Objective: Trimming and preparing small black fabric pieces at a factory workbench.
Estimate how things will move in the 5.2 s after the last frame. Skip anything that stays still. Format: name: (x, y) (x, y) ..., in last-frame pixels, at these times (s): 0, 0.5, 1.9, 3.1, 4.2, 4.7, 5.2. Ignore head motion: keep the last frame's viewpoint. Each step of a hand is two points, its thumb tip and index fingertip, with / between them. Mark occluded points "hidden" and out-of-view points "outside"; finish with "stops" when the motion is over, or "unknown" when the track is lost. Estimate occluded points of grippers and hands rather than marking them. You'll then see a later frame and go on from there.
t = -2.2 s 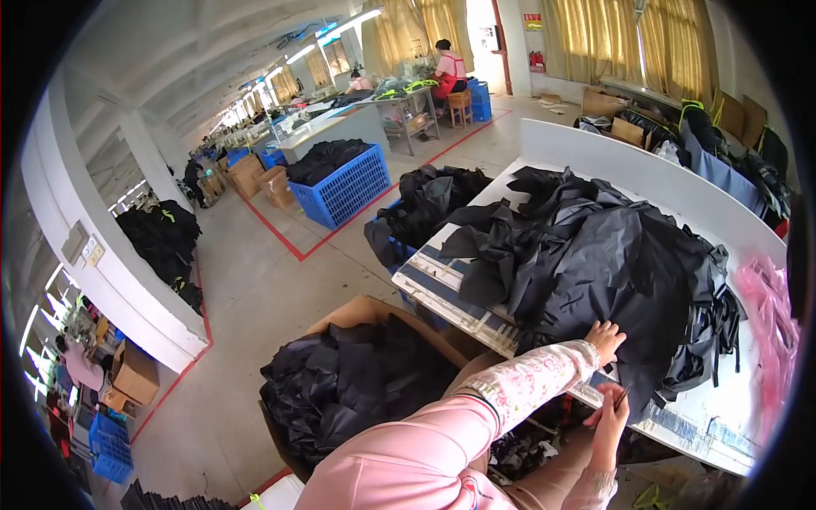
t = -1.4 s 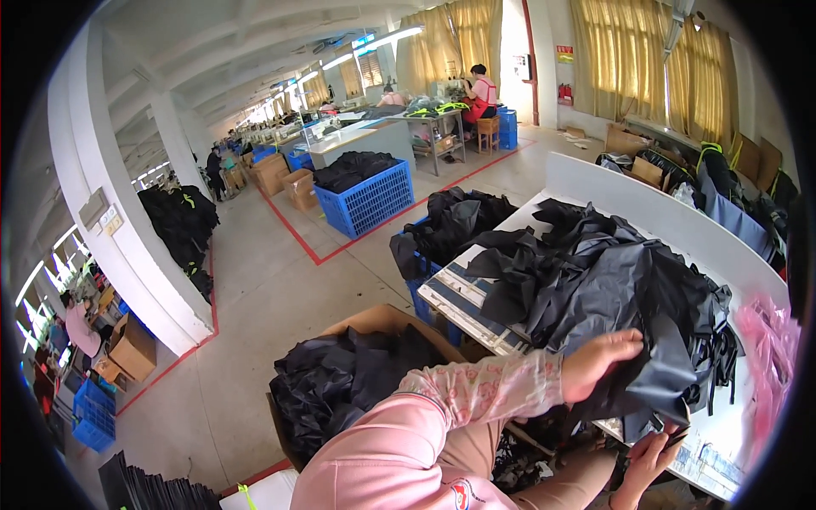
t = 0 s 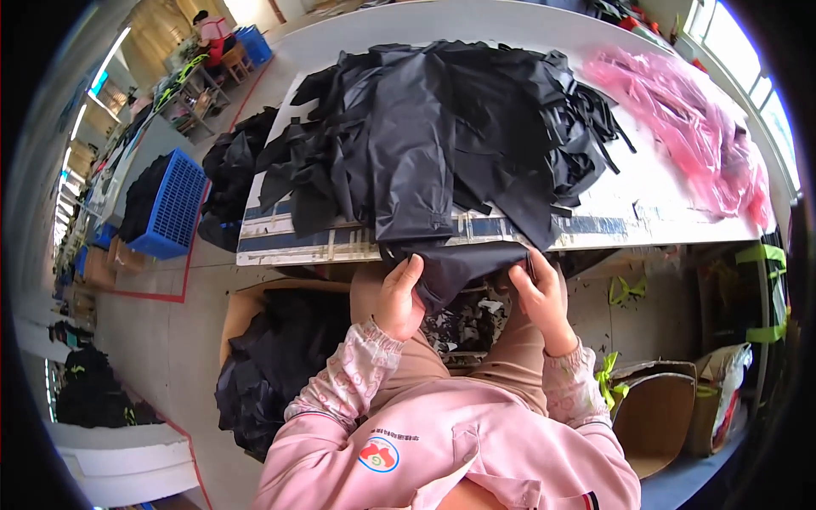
small metal thread snips: (530, 268) (558, 274) (511, 293) (511, 286) (474, 306) (478, 307) (486, 308)
black fabric piece: (462, 268) (487, 278) (480, 296) (479, 315) (461, 272) (465, 274) (467, 278)
left hand: (414, 257)/(436, 252) (446, 291)/(448, 272) (461, 291)/(470, 286) (474, 315)/(476, 310) (459, 309)/(459, 297) (463, 310)/(462, 300) (466, 318)/(466, 307)
right hand: (512, 270)/(512, 254) (531, 270)/(538, 281) (491, 299)/(497, 292) (490, 294)/(491, 281) (463, 323)/(483, 320) (468, 325)/(486, 323) (474, 321)/(491, 326)

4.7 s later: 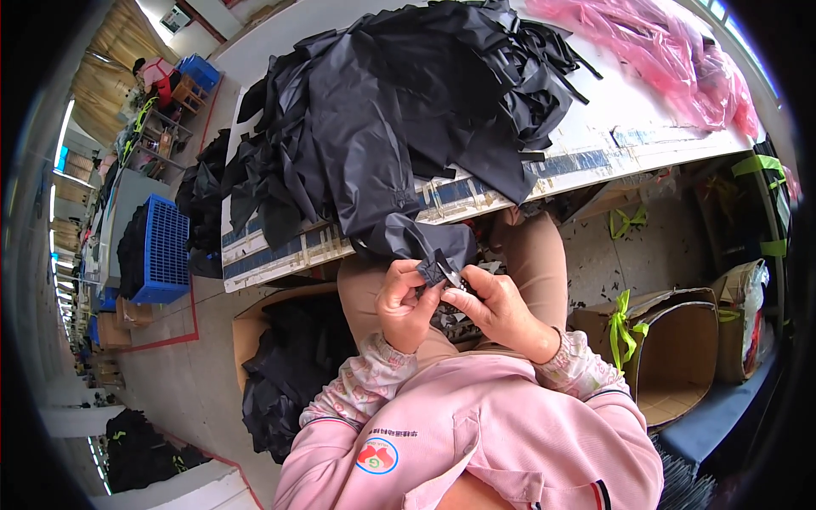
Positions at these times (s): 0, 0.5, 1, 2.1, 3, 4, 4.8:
small metal thread snips: (455, 280) (463, 280) (472, 285) (483, 314) (478, 327) (478, 288) (481, 282)
black fabric piece: (433, 249) (436, 252) (449, 268) (461, 332) (459, 346) (453, 267) (452, 269)
left hand: (440, 287)/(436, 277) (445, 295)/(441, 284) (445, 299)/(450, 288) (440, 332)/(443, 328) (446, 346)/(447, 343) (456, 288)/(461, 279) (447, 289)/(445, 284)
right hand: (448, 302)/(468, 296) (452, 297)/(473, 297) (470, 307)/(495, 293) (487, 340)/(498, 317) (485, 350)/(492, 324) (472, 307)/(496, 290) (478, 302)/(504, 289)

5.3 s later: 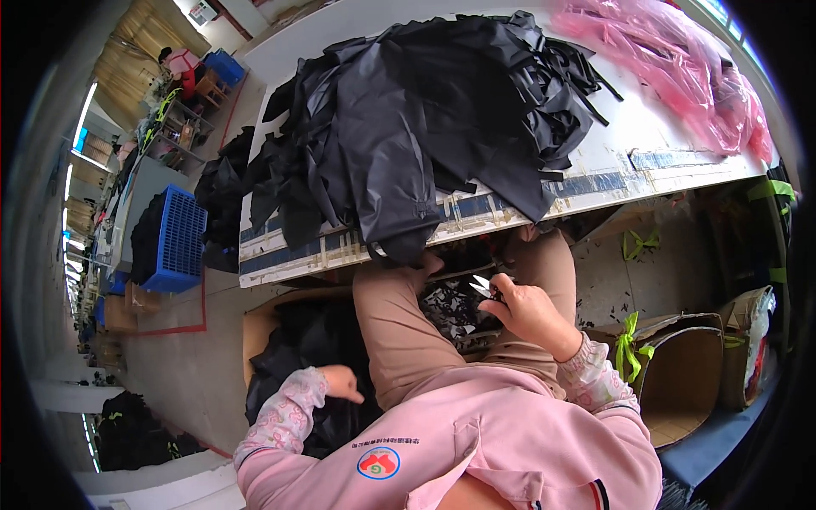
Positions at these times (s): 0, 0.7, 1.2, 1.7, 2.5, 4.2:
small metal thread snips: (488, 289) (497, 270) (542, 326) (567, 276) (567, 264) (516, 286)
black fabric piece: (388, 166) (413, 196) (470, 304) (525, 294) (492, 270) (491, 312)
left hand: (361, 402)/(350, 394) (446, 275)/(434, 274) (485, 309)/(495, 262) (503, 306)/(511, 282) (451, 267)/(452, 246) (471, 299)/(475, 278)
right hand: (485, 306)/(502, 290) (481, 274)/(479, 265) (521, 331)/(514, 323) (573, 278)/(551, 266) (535, 270)/(552, 233) (492, 294)/(500, 291)

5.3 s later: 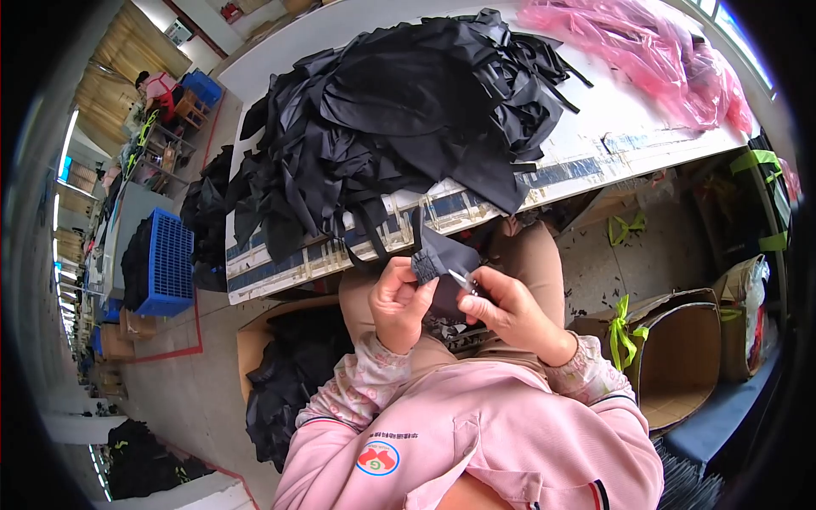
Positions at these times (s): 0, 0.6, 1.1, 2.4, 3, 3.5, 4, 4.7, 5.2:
small metal thread snips: (468, 284) (459, 290) (461, 288) (478, 300) (476, 301) (481, 315) (472, 333) (480, 329) (471, 300)
black fabric piece: (442, 270) (443, 262) (449, 264) (460, 293) (460, 303) (457, 333) (461, 352) (460, 356) (458, 290)
left hand: (435, 284)/(431, 273) (444, 293)/(440, 284) (446, 297)/(445, 287) (444, 311)/(446, 303) (450, 320)/(457, 312) (438, 330)/(444, 325) (440, 348)/(448, 346) (443, 356)/(448, 355) (452, 302)/(458, 295)
right hand: (463, 302)/(468, 299) (446, 310)/(467, 300) (452, 305)/(473, 304) (470, 320)/(498, 306) (474, 320)/(498, 307) (484, 337)/(499, 318) (479, 354)/(489, 330) (485, 353)/(495, 332) (467, 320)/(487, 302)

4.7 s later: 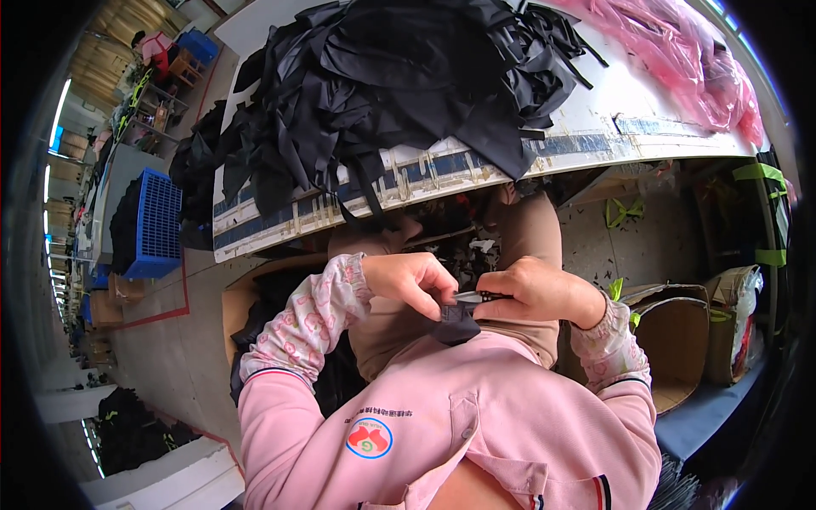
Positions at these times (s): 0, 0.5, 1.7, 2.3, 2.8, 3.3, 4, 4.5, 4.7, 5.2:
small metal thread snips: (478, 297) (471, 265) (486, 251) (457, 265) (477, 249) (549, 318) (542, 216) (584, 218) (596, 217) (600, 218)
black fabric piece: (455, 324) (457, 254) (356, 290) hidden hidden hidden hidden hidden hidden hidden
black fabric piece: hidden hidden hidden (268, 157) (394, 200) (474, 271) (487, 196) (485, 178) (490, 221) (486, 218)
left hand: (437, 323)/(442, 322) (450, 266)/(457, 259) (325, 347)/(323, 343) (295, 173)/(280, 173) (374, 222)/(388, 216) (447, 285)/(451, 224) (469, 229)/(479, 222) (425, 219)/(429, 210) (423, 225)/(437, 218) (443, 254)/(427, 200)
right hand: (483, 323)/(494, 302) (466, 286)/(488, 269) (482, 270)/(500, 256) (458, 282)/(471, 260) (462, 260)/(464, 220) (523, 312)/(514, 297) (534, 228)/(533, 190) (549, 228)/(556, 206) (561, 228)/(570, 197) (566, 227)/(576, 197)

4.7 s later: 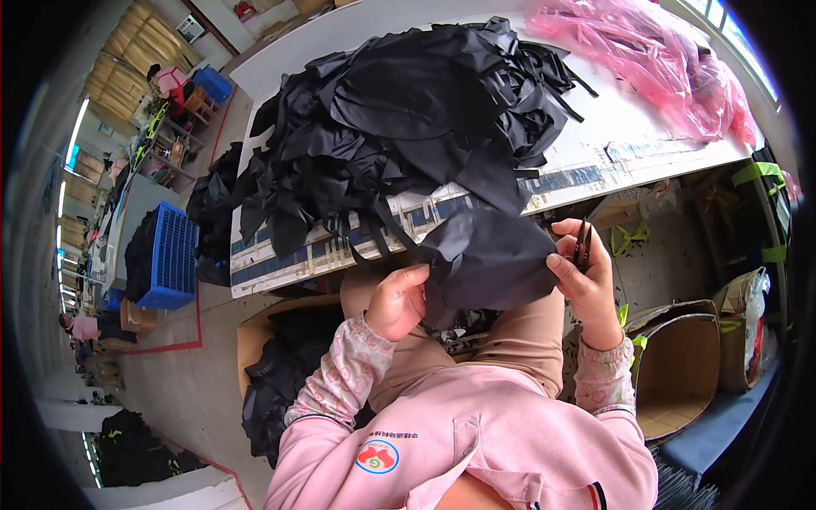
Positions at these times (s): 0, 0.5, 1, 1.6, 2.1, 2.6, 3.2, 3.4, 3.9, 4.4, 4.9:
small metal thread snips: (583, 246) (586, 247) (524, 294) (480, 282) (499, 280) (489, 285) (492, 280) (485, 279) (504, 269) (494, 248) (454, 295)
black fabric piece: (485, 259) (480, 256) (476, 274) (457, 283) (462, 291) (458, 303) (472, 312) (463, 304) (477, 314) (451, 297) (434, 286)
left hand: (425, 265)/(438, 258) (442, 290)/(427, 242) (447, 288)/(442, 260) (446, 290)/(443, 272) (433, 283)/(440, 280) (444, 280)/(448, 279) (469, 313)/(468, 293) (462, 311)/(461, 295) (463, 309)/(469, 295) (439, 298)/(435, 288) (430, 290)/(425, 286)
right hand: (550, 260)/(557, 231) (555, 258)/(562, 230) (497, 287)/(504, 252) (464, 294)/(468, 270) (474, 288)/(482, 276) (468, 292)/(474, 285) (480, 284)/(490, 286) (473, 282)/(483, 284) (477, 289)/(482, 277) (476, 268)/(488, 250) (444, 315)/(457, 312)

